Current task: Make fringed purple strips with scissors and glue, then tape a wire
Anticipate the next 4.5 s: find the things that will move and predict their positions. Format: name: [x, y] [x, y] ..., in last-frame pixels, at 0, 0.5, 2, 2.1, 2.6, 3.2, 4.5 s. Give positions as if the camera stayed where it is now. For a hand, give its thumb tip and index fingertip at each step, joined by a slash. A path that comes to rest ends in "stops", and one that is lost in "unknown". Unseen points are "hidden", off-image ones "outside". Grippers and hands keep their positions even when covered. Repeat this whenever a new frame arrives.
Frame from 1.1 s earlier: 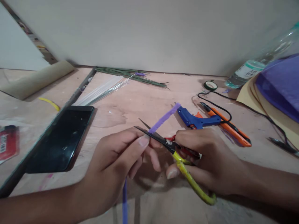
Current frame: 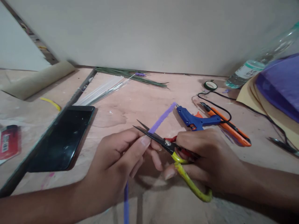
scissors with yellow and red handles: [173, 152] [173, 154] [178, 179] [179, 181] [180, 178] [179, 182] [179, 182]
long purple paper strip: [152, 131] [153, 133] [157, 153] [157, 153] [155, 150] [158, 153] [157, 153]
left hand: [156, 139]/[156, 162] [154, 139]/[160, 166] [157, 161]/[161, 181] [156, 162]/[161, 180] [157, 158]/[157, 178] [156, 160]/[163, 178] [158, 163]/[158, 185]
right hand: [160, 169]/[195, 163] [158, 175]/[189, 166] [165, 206]/[190, 196] [166, 207]/[194, 198] [166, 199]/[195, 197] [164, 212]/[201, 196] [163, 209]/[198, 197]

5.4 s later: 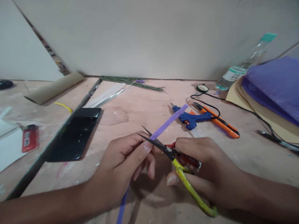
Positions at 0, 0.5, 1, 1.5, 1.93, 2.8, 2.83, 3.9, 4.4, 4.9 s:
left hand: [155, 141]/[153, 165] [153, 143]/[156, 160] [154, 143]/[158, 157] [157, 146]/[157, 164] [156, 144]/[158, 161] [155, 145]/[162, 157] [155, 145]/[162, 157] [153, 143]/[163, 157] [153, 144]/[160, 161] [152, 144]/[156, 159]
right hand: [161, 177]/[190, 173] [161, 182]/[192, 174] [162, 177]/[194, 173] [159, 181]/[188, 173] [161, 173]/[193, 171] [162, 174]/[187, 172] [162, 174]/[188, 172] [160, 176]/[183, 174] [156, 178]/[180, 172] [160, 181]/[185, 173]

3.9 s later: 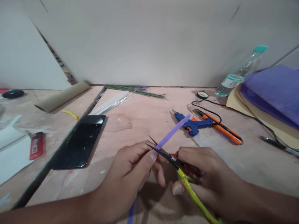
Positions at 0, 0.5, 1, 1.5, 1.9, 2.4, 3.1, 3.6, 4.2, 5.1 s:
left hand: [158, 150]/[168, 164] [158, 151]/[165, 168] [157, 150]/[161, 166] [159, 150]/[165, 164] [160, 151]/[167, 166] [158, 149]/[164, 162] [161, 149]/[165, 165] stops
right hand: [167, 184]/[189, 182] [163, 186]/[186, 180] [167, 189]/[191, 181] [164, 184]/[188, 178] [168, 188]/[192, 183] [164, 180]/[187, 178] [165, 177]/[193, 176] [165, 184]/[197, 182] [165, 185]/[195, 180] [165, 188]/[194, 182]

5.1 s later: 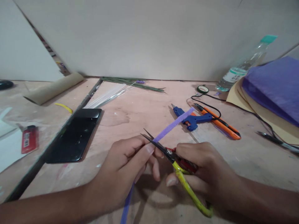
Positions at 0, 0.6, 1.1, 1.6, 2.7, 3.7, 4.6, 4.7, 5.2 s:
left hand: [156, 144]/[162, 158] [155, 143]/[161, 153] [158, 147]/[160, 165] [158, 146]/[162, 159] [161, 148]/[164, 161] [158, 149]/[165, 162] [155, 145]/[161, 159] [157, 146]/[161, 162] [161, 148]/[164, 167]

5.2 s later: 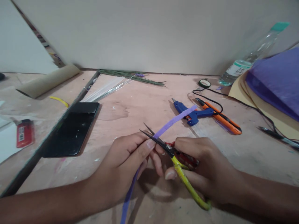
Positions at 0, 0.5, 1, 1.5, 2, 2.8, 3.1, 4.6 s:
left hand: [161, 142]/[163, 162] [158, 141]/[160, 158] [155, 142]/[160, 160] [157, 141]/[159, 160] [157, 143]/[160, 161] [157, 141]/[160, 162] [156, 140]/[162, 154] [157, 141]/[160, 154]
right hand: [159, 171]/[186, 170] [159, 171]/[186, 170] [160, 173]/[192, 172] [161, 174]/[193, 171] [160, 174]/[192, 171] [161, 173]/[193, 172] [161, 170]/[188, 172] [161, 171]/[194, 170]

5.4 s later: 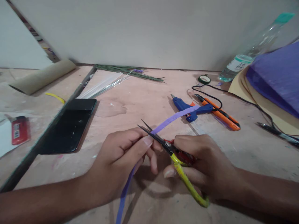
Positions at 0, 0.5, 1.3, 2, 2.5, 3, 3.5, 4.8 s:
left hand: [154, 139]/[159, 154] [154, 136]/[157, 159] [154, 138]/[160, 154] [152, 136]/[155, 159] [154, 140]/[157, 164] [154, 138]/[159, 155] [156, 138]/[161, 151] [158, 142]/[160, 157]
right hand: [157, 168]/[190, 167] [159, 166]/[192, 165] [158, 168]/[189, 167] [157, 168]/[185, 165] [157, 169]/[188, 166] [159, 172]/[187, 170] [157, 171]/[188, 167] [159, 174]/[185, 171]

